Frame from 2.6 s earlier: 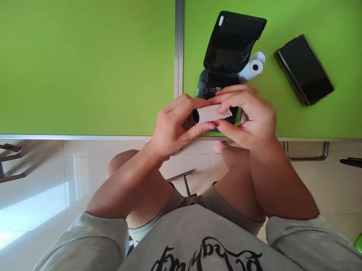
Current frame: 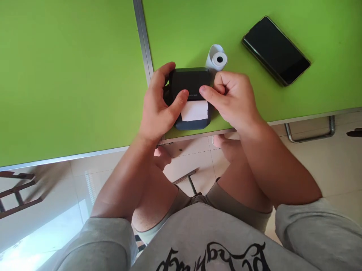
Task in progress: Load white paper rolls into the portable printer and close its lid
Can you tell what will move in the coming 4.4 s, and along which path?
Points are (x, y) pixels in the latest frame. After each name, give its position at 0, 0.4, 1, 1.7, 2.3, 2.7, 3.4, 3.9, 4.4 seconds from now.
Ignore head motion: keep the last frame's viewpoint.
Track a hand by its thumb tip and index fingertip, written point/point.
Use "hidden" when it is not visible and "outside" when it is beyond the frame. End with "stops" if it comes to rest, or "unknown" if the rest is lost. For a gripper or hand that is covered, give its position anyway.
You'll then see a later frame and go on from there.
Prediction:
thin white paper roll with wide black core: (194, 111) (194, 111) (194, 111) (194, 111) (194, 111) (194, 111) (194, 96) (228, 71) (263, 46)
left hand: (189, 94)/(182, 64) (187, 107)/(176, 70) (190, 135)/(174, 90) (195, 131)/(174, 92) (195, 135)/(173, 91) (197, 133)/(175, 91) (197, 131)/(176, 92) (200, 136)/(176, 90) (198, 134)/(176, 90)
right hand: (194, 88)/(224, 96) (197, 86)/(217, 101) (201, 82)/(217, 101) (195, 95)/(199, 69) (198, 98)/(204, 75) (208, 46)/(210, 54) (196, 95)/(183, 85) unknown

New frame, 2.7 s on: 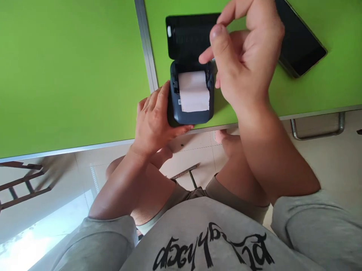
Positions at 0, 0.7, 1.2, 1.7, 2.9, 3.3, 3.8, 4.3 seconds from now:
thin white paper roll with wide black core: (193, 87) (195, 88) (233, 60) (273, 31) hidden (249, 32) stops
thick white paper roll with narrow core: (221, 44) (221, 44) (221, 44) (221, 44) (249, 48) (233, 73) (227, 73) (227, 78)
right hand: (213, 26)/(214, 36) (199, 87)/(185, 75) unknown

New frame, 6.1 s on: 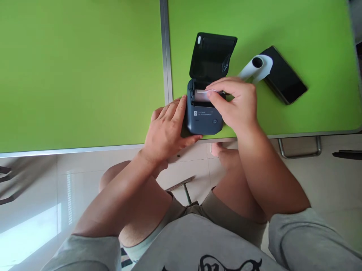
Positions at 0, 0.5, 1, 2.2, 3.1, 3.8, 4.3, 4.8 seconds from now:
thick white paper roll with narrow core: (203, 96) (206, 103) (206, 107) (205, 115) (205, 115) (204, 104) (213, 94) (244, 88)
left hand: (207, 137)/(187, 97) (203, 137)/(199, 105) (201, 137)/(198, 110) (205, 134)/(185, 96) (206, 137)/(188, 97) (203, 133)/(183, 98) (204, 136)/(186, 96) (203, 135)/(194, 105)
right hand: (209, 92)/(203, 95) (207, 113)/(200, 117) (229, 95)/(237, 57) (228, 81)/(219, 80) (208, 108)/(215, 78) (208, 96)/(205, 92) (215, 96)/(209, 72) (225, 89)/(233, 93)

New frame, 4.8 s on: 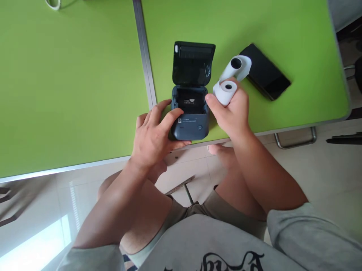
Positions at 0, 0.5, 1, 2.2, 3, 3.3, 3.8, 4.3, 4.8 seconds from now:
thin white paper roll with wide black core: (233, 68) (233, 68) (233, 68) (232, 73) (195, 101) (193, 100) (188, 93) (191, 100) (190, 110)
thick white paper roll with narrow core: (225, 91) (213, 88) (216, 89) (217, 77) stops
right hand: (206, 94)/(216, 96) (209, 99)/(215, 79) (210, 101)/(214, 84) (220, 80)/(237, 57) (195, 108)/(185, 92) (196, 109)/(193, 101) (193, 98)/(188, 94) (200, 99)/(193, 101) (208, 110)/(204, 114)

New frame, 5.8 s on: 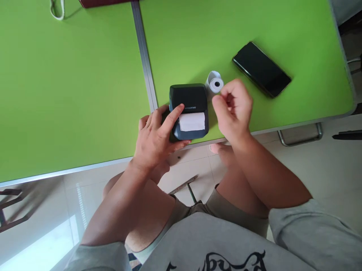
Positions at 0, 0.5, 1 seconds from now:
right hand: (217, 95)/(223, 105) (194, 104)/(216, 114) (192, 104)/(211, 122)

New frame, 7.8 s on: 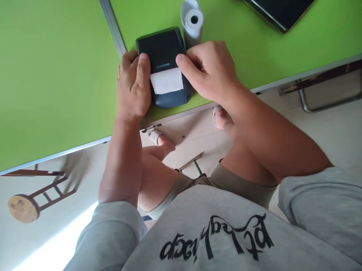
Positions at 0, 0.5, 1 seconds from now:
left hand: (143, 52)/(149, 66) (151, 53)/(160, 54) (150, 55)/(160, 64)

